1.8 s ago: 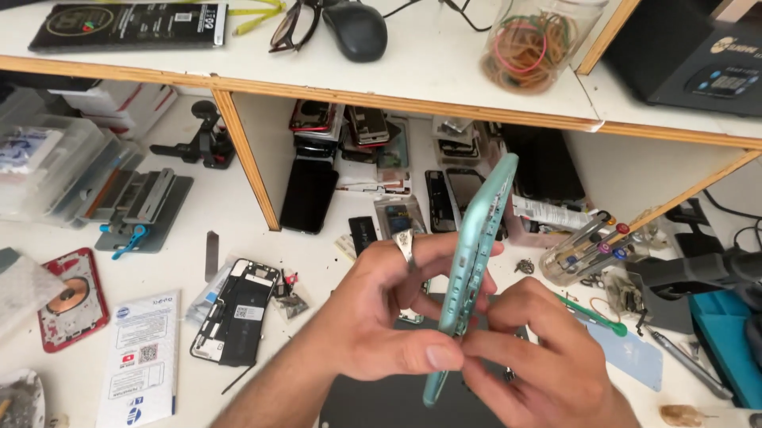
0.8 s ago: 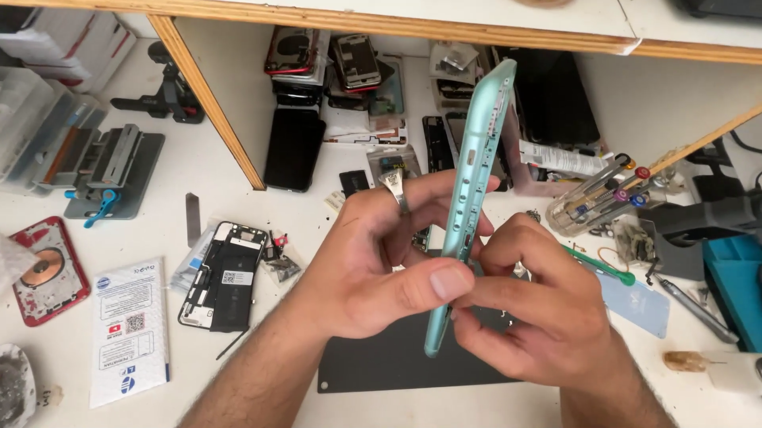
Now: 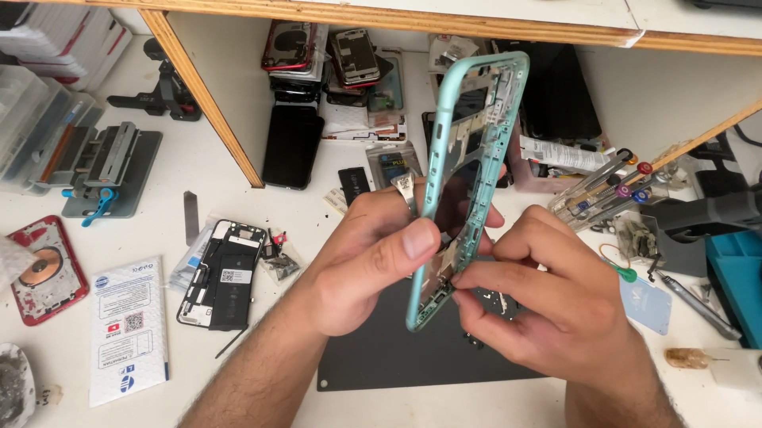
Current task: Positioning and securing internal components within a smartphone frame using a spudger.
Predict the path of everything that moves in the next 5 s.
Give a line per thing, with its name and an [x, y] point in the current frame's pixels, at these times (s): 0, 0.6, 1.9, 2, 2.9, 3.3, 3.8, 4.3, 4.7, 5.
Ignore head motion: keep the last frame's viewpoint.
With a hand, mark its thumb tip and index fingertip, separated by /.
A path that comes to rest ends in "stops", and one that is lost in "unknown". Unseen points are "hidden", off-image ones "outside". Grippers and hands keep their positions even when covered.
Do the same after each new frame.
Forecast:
mint green empty smartphone frame: [464, 190] [477, 206] [491, 220] [493, 222] [490, 225] [476, 202] [481, 187] [480, 202] [479, 250] [487, 259]
left hand: [430, 230]/[493, 230] [434, 286]/[506, 242] [478, 276]/[514, 239] [481, 279]/[520, 230] [485, 276]/[526, 220] [451, 248]/[507, 228] [401, 209]/[424, 297] [391, 232]/[400, 282] [365, 282]/[461, 243] [361, 288]/[458, 241]
right hand: [455, 279]/[462, 278] [462, 305]/[473, 291] [453, 308]/[461, 302] [451, 310]/[459, 300] [453, 314]/[465, 309] [454, 305]/[462, 288] [466, 281]/[484, 278] [468, 283]/[485, 278] [476, 304]/[524, 321] [476, 309]/[526, 330]

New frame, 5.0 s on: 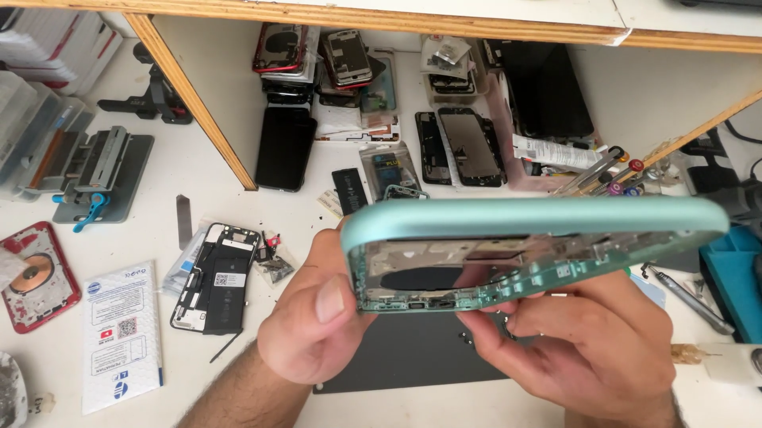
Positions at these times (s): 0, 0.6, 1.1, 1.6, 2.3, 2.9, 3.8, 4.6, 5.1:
mint green empty smartphone frame: [476, 258] [467, 226] [489, 201] [518, 205] [522, 210] [511, 220] [444, 165] [470, 189] [493, 199]
tiny black phone component: hidden hidden hidden hidden hidden [546, 259] [473, 272] [455, 287] [458, 290]
left hand: [350, 289]/[448, 241] [351, 290]/[447, 212] [387, 299]/[484, 202] [436, 291]/[487, 186] [446, 291]/[484, 184] [380, 308]/[496, 207] [380, 177]/[477, 188] [403, 219]/[376, 269] [407, 254]/[385, 295]
right hand: [469, 308]/[518, 328] [465, 275]/[495, 280] [439, 281]/[457, 252] [461, 265]/[467, 267] [461, 271]/[485, 290] [554, 274]/[572, 235] [480, 279]/[485, 256] [470, 291]/[467, 272] [474, 297]/[474, 279]

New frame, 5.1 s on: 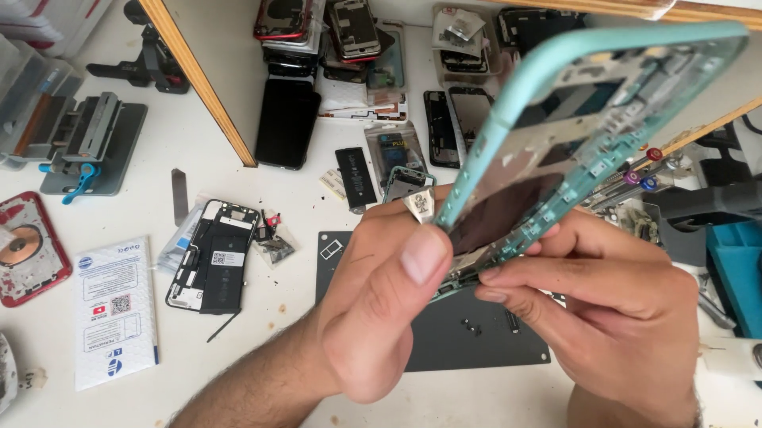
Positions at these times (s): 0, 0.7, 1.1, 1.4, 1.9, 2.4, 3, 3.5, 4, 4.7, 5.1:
mint green empty smartphone frame: [536, 178] [550, 185] [553, 182] [551, 181] [553, 185] [536, 188] [565, 314] [574, 299] [557, 208] [544, 193] [524, 182]
tiny black phone component: [470, 278] [469, 286] [467, 285] [464, 285] [464, 286] [466, 288] hidden hidden [474, 294] [468, 287] [462, 285]
left hand: [436, 238]/[400, 282] [441, 251]/[516, 290] [444, 251]/[528, 277] [441, 246]/[485, 299] [446, 245]/[538, 266] [440, 239]/[397, 283] [446, 330]/[594, 261] [442, 327]/[588, 253] [450, 260]/[525, 289] [449, 242]/[415, 288] [446, 218]/[395, 266]
right hand: [487, 286]/[488, 267] [488, 288]/[487, 269] [482, 289]/[486, 266] [484, 291]/[484, 265] [485, 291]/[482, 268] [485, 290]/[482, 272] [552, 324]/[572, 337] [545, 316]/[537, 302] [500, 297]/[492, 289] [497, 291]/[483, 282] [492, 292]/[481, 279]

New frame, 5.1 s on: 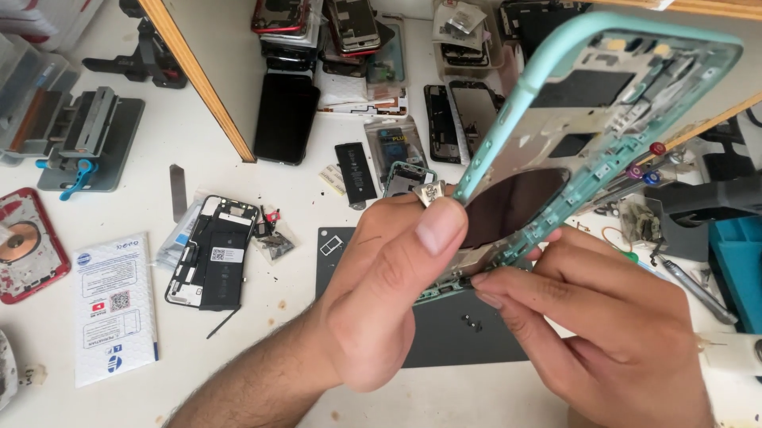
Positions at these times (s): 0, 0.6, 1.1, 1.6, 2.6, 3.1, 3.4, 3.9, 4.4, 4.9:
mint green empty smartphone frame: [532, 176] [530, 175] [518, 174] [518, 170] [402, 221] [407, 221] stops
left hand: [452, 213]/[398, 263] [454, 208]/[404, 267] [454, 184]/[424, 258] [445, 189]/[405, 234] [373, 219]/[422, 206] stops
right hand: [496, 288]/[485, 276] [486, 296]/[478, 279] [486, 293]/[476, 281] [485, 292]/[480, 272] [428, 279]/[428, 270] [426, 276]/[423, 275] [427, 275]/[424, 274] [430, 276]/[423, 278] [424, 278]/[416, 278] [416, 283]/[414, 278]

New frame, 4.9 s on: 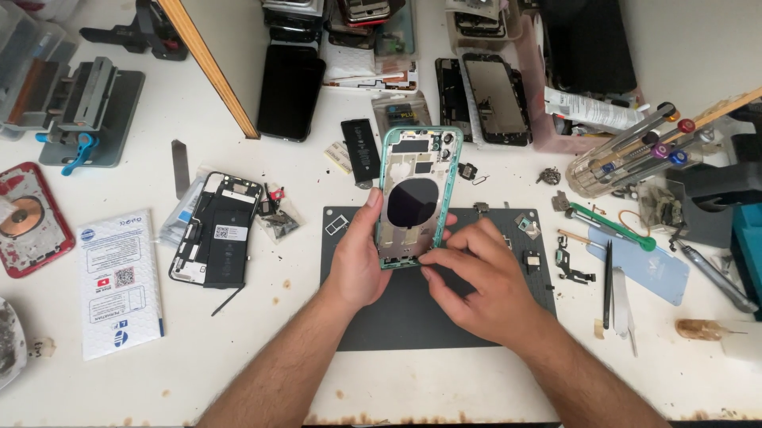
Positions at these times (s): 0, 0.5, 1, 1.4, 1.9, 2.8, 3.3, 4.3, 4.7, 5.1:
mint green empty smartphone frame: [416, 199] [423, 205] [421, 201] [421, 204] [422, 203] [381, 182] [386, 186] [395, 189] [406, 197] [404, 197]
left hand: [384, 197]/[433, 189] [391, 201]/[441, 201] [386, 203]/[437, 191] [390, 206]/[432, 196] [391, 207]/[440, 202] [355, 182]/[406, 171] [356, 180]/[396, 166] [363, 194]/[402, 173] [382, 200]/[408, 169] [378, 209]/[409, 180]
right hand: [422, 264]/[420, 260] [426, 263]/[421, 264] [425, 269]/[424, 264] [424, 266]/[425, 263] [426, 263]/[427, 260] [518, 216]/[518, 196] [525, 191]/[531, 170] [417, 250]/[409, 242] [417, 253]/[413, 250] [416, 250]/[415, 246]

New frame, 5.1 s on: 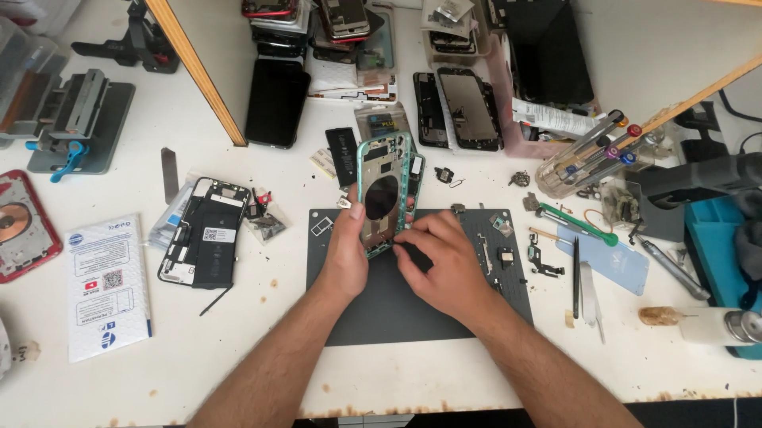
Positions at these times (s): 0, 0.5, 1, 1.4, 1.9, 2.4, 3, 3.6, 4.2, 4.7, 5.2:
mint green empty smartphone frame: [383, 195] [399, 202] [401, 201] [391, 200] [384, 197] [386, 196] [402, 216] [400, 219] [381, 200] [411, 268] [446, 298]
tiny black phone component: hidden hidden hidden [425, 236] [422, 227] [429, 215] [442, 210] [440, 212] [451, 214] hidden hidden
left hand: [359, 205]/[388, 180] [375, 223]/[403, 195] [377, 220]/[405, 192] [366, 213]/[399, 188] [353, 204]/[385, 173] [352, 188]/[399, 177] [372, 202]/[414, 201] [378, 204]/[419, 198] [354, 206]/[388, 178] [425, 333]/[414, 207] [415, 316]/[441, 262]
right hand: [396, 245]/[394, 240] [397, 250]/[400, 243] [402, 239]/[401, 241] [434, 237]/[434, 238] [432, 227]/[429, 212] [440, 222]/[443, 208] [452, 211]/[456, 200] [445, 216]/[451, 203] [456, 216]/[461, 200] [459, 238]/[461, 223] [466, 249]/[470, 236]

